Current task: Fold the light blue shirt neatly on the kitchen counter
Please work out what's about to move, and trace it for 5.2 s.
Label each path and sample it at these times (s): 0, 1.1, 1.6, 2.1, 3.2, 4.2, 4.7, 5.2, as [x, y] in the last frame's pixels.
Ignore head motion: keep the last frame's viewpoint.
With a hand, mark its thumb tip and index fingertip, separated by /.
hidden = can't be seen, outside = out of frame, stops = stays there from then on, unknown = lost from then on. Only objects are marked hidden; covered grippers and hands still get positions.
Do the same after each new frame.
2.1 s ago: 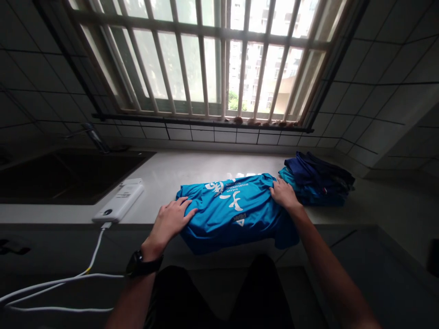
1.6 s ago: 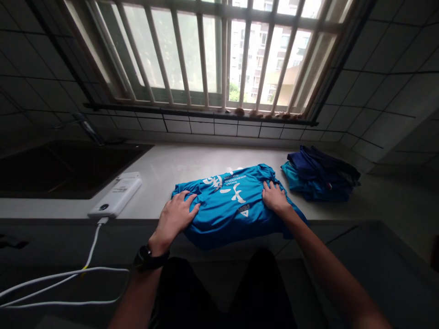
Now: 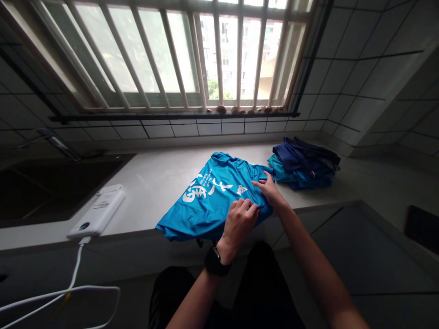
light blue shirt with white print: [219, 198] [231, 201] [232, 202] [232, 199] [234, 224] [224, 195] [228, 191] [223, 188]
left hand: [258, 210]/[257, 211] [215, 199]/[215, 195] [212, 177]/[211, 171] [221, 208]/[223, 197] [197, 264]/[193, 256] [180, 186]/[183, 188] [215, 193]/[216, 184] [213, 191]/[205, 189]
right hand: [251, 181]/[261, 171] [250, 182]/[253, 175] [247, 173]/[251, 167] [250, 167]/[248, 164] [272, 237]/[270, 231] [263, 178]/[256, 171] [241, 191]/[238, 185] [219, 220]/[217, 198]

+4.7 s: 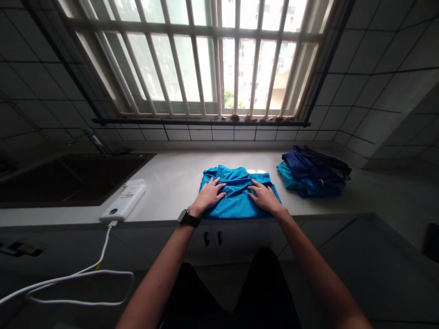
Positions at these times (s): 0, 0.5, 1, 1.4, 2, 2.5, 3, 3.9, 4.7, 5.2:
light blue shirt with white print: [237, 193] [233, 189] [229, 199] [227, 200] [230, 186] [209, 188] [190, 182] [184, 172] stops
left hand: [225, 194]/[226, 186] [223, 192]/[216, 189] [207, 232]/[211, 203] [193, 217]/[206, 212] [225, 194]/[224, 182] [216, 196]/[201, 190] [204, 186]/[198, 180] [201, 180]/[197, 173] [202, 195]/[200, 193] [201, 194]/[199, 193]
right hand: [250, 194]/[247, 188] [227, 219]/[226, 198] [245, 233]/[233, 212] [243, 221]/[230, 219] [246, 187]/[242, 183] [240, 201]/[234, 195] [221, 195]/[214, 188] [232, 202]/[224, 201] [298, 160]/[307, 147] [315, 160]/[327, 151]

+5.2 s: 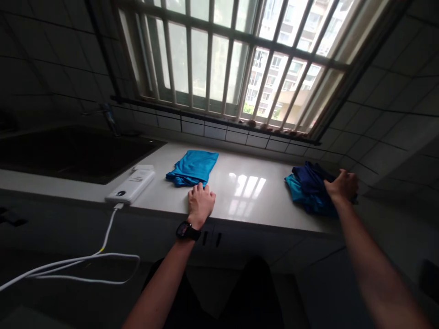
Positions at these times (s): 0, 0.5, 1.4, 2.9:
dark navy-black garment: [336, 177] [344, 173] [336, 125] [251, 186]
left hand: [212, 192]/[209, 191] [211, 191]/[208, 190] [211, 191]/[208, 189] [201, 196]/[204, 194]
right hand: [326, 179]/[339, 172] [347, 169]/[345, 170] [351, 106]/[347, 103] [239, 192]/[238, 194]

